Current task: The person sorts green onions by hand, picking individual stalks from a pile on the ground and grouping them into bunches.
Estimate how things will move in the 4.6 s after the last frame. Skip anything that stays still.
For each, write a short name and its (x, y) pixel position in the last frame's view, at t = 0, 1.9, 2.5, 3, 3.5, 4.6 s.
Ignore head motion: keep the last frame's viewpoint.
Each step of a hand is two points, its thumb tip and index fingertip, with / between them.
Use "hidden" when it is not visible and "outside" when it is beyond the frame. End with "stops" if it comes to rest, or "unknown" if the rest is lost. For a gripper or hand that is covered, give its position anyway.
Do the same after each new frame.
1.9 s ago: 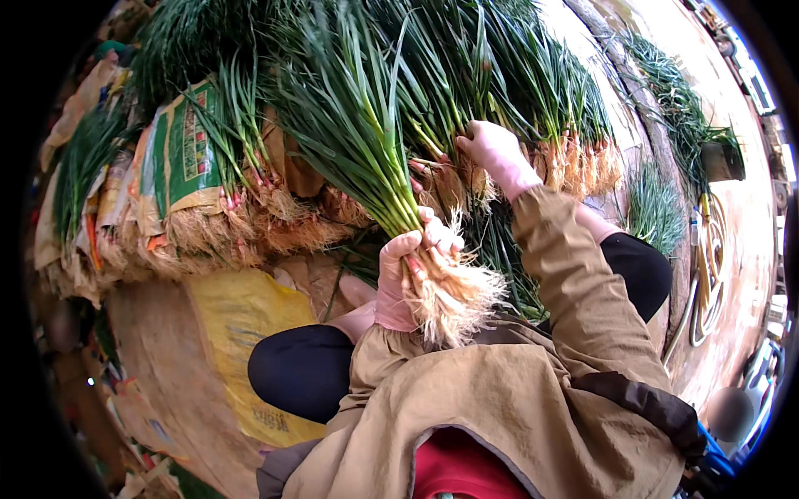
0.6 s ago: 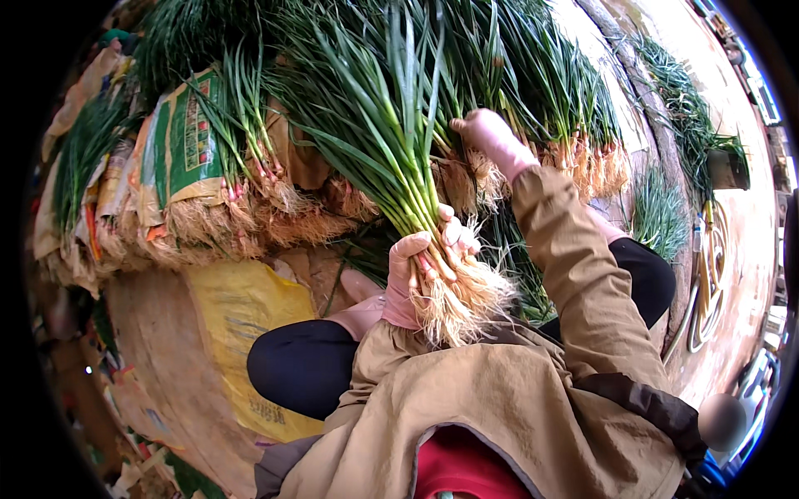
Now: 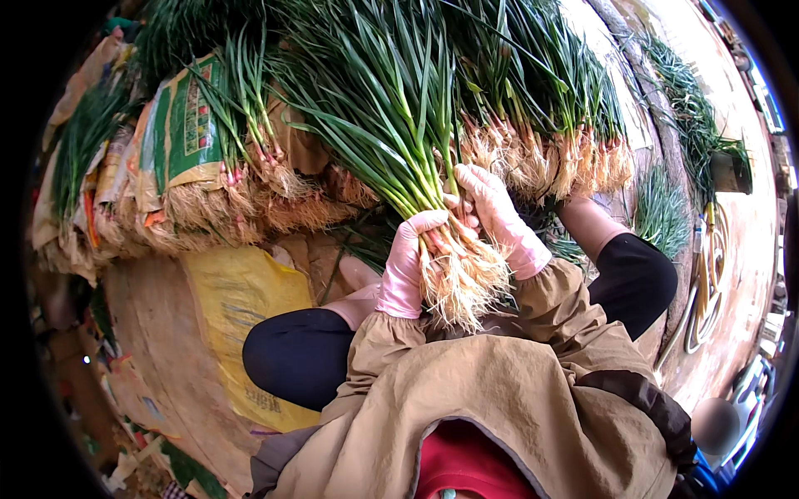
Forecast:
large bunch of green onions: (409, 181) (391, 183) (388, 177) (392, 176) (402, 181) (402, 179)
left hand: (440, 214)/(455, 201) (422, 226)/(440, 211) (419, 207)/(439, 188) (412, 214)/(434, 199) (422, 226)/(451, 201) (427, 214)/(461, 201)
right hand: (459, 165)/(453, 181) (423, 77)/(423, 67) (475, 171)/(463, 178) (493, 169)/(478, 178) (455, 176)/(454, 182) (442, 169)/(441, 183)

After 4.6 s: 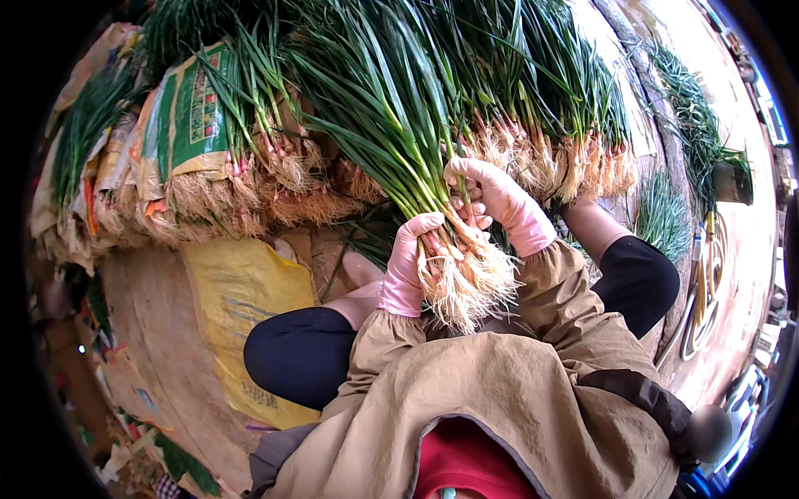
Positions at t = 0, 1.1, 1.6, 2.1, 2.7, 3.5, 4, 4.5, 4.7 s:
large bunch of green onions: (411, 177) (406, 166) (403, 175) (393, 172) (407, 175) (410, 172) (382, 169) (397, 182) (418, 169)
left hand: (435, 213)/(469, 201) (429, 207)/(452, 188) (441, 211)/(462, 207) (410, 217)/(454, 181) (439, 213)/(457, 195) (414, 212)/(453, 183) (404, 212)/(428, 192) (438, 216)/(458, 215) (431, 212)/(463, 202)
right hand: (450, 168)/(448, 182) (476, 118)/(486, 122) (480, 142)/(475, 156) (463, 126)/(471, 124) (464, 153)/(448, 160) (494, 249)/(497, 256) (461, 103)/(470, 111) (457, 162)/(459, 177) (496, 249)/(501, 249)

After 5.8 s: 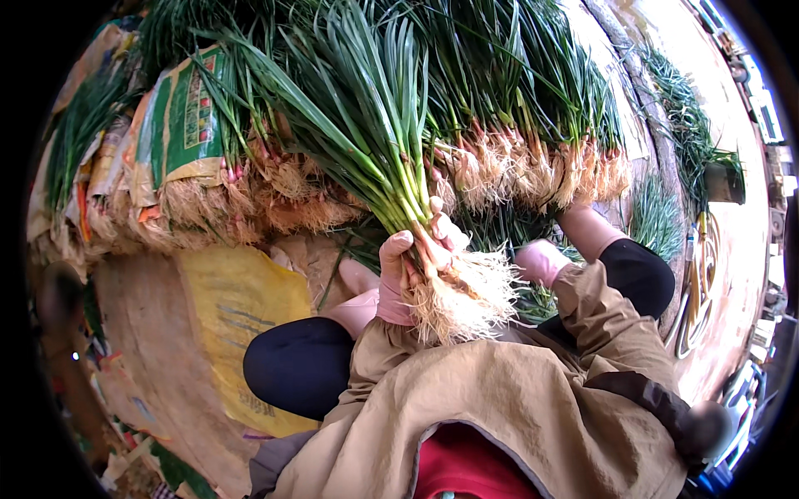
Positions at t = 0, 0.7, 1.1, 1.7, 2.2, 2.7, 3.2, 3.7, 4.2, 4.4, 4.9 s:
large bunch of green onions: (392, 181) (417, 177) (426, 177) (412, 183) (419, 183) (419, 174) (418, 204) (401, 171) (405, 169) (403, 172) (415, 182)
single green onion stalk: hidden hidden hidden hidden hidden (505, 139) (223, 158) (248, 140) stops
left hand: (408, 235)/(441, 204) (447, 215)/(463, 206) (445, 220)/(474, 205) (454, 224)/(468, 218) (451, 220)/(478, 208) (452, 221)/(474, 211) (442, 219)/(461, 216) (423, 218)/(453, 197) (423, 218)/(453, 198) (425, 218)/(454, 196) (454, 217)/(465, 216)
right hand: (495, 247)/(502, 246) (461, 189)/(458, 203) (481, 195)/(497, 200) (455, 174)/(468, 170) (483, 168)/(475, 176) (509, 165)/(491, 158) (287, 121)/(292, 84) (485, 112)/(492, 113) (467, 136)/(478, 128) (520, 109)/(518, 115) (458, 169)/(461, 177)

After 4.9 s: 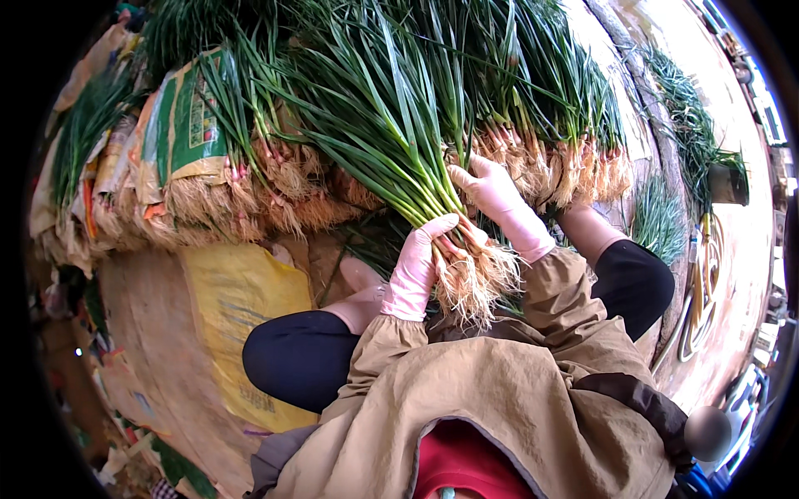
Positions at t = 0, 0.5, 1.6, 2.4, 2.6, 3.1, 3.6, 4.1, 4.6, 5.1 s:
large bunch of green onions: (412, 181) (408, 179) (408, 172) (413, 175) (400, 178) (397, 172) (412, 181) (413, 174) (441, 157) (450, 90)
left hand: (450, 216)/(462, 215) (440, 216)/(459, 203) (418, 216)/(456, 192) (439, 214)/(452, 208) (417, 219)/(447, 208) (394, 218)/(442, 185) (440, 213)/(460, 202) (433, 213)/(459, 209) (452, 193)/(479, 186) (456, 82)/(493, 84)
right hand: (455, 168)/(459, 177) (459, 159)/(458, 172) (499, 242)/(501, 240) (449, 174)/(448, 183) (461, 145)/(450, 156) (466, 118)/(480, 117) (462, 172)/(456, 182) (462, 176)/(451, 197) (682, 210)/(692, 205) (543, 193)/(571, 86)

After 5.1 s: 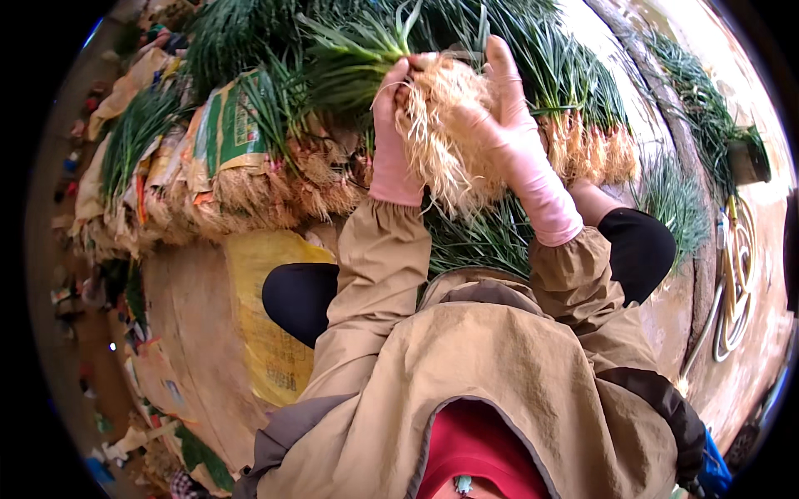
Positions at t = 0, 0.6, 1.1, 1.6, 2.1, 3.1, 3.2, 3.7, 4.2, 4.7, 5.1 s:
large bunch of green onions: (406, 77) (148, 164) (205, 307) (300, 311) (253, 271) stops
small bunch of green onions: hidden hidden hidden hidden hidden hidden hidden hidden (416, 138) (413, 147) (394, 148)
left hand: (399, 69)/(429, 64) (124, 101)/(134, 78) (226, 294)/(230, 280) (330, 312)/(336, 306) (236, 287)/(227, 279) (424, 187)/(427, 180) (425, 186)/(428, 179) (440, 181)/(446, 173) (427, 175)/(440, 187) (441, 177)/(451, 170) (419, 176)/(426, 168)
right hand: (451, 118)/(478, 47) (485, 181)/(484, 188) (514, 222)/(515, 214) (519, 224)/(516, 218) (426, 125)/(431, 99) (489, 177)/(485, 146) (488, 206)/(475, 176) (464, 123)/(473, 128) (424, 161)/(429, 172) (462, 150)/(469, 146) (432, 139)/(445, 140)

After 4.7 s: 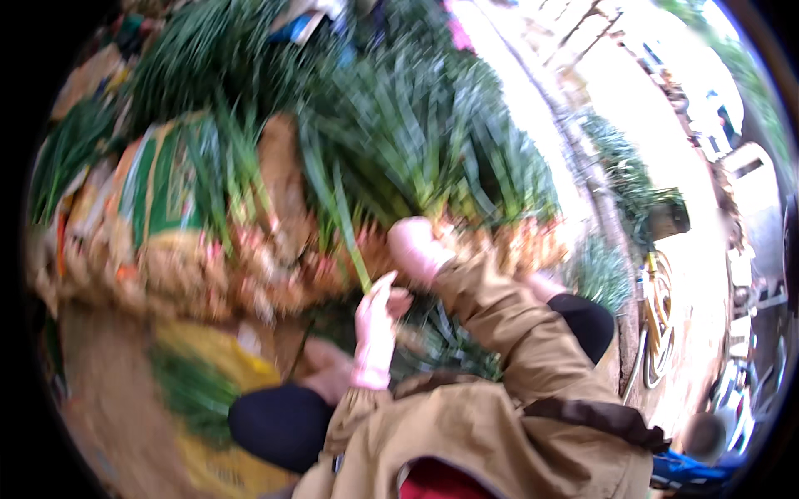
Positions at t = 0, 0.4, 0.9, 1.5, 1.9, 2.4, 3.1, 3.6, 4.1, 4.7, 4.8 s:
small bunch of green onions: (353, 249) (330, 248) (343, 253) (347, 269) (325, 268) (346, 268) (347, 272) (348, 275) (337, 265) (335, 270) (351, 270)
left hand: (385, 284)/(393, 275) (360, 282)/(363, 270) (359, 286)/(383, 286) (368, 291)/(379, 301) (358, 288)/(359, 278) (372, 289)/(386, 288) (369, 291)/(385, 289) (367, 293)/(383, 294) (356, 285)/(369, 287) (367, 285)/(372, 276) (380, 285)/(388, 278)
right hand: (396, 247)/(404, 242) (367, 236)/(378, 236) (350, 251)/(345, 263) (371, 244)/(369, 253) (371, 231)/(382, 229) (395, 256)/(396, 262) (367, 281)/(364, 277) (359, 252)/(369, 257) (427, 328)/(440, 328) (410, 212)/(410, 217) (395, 252)/(397, 255)

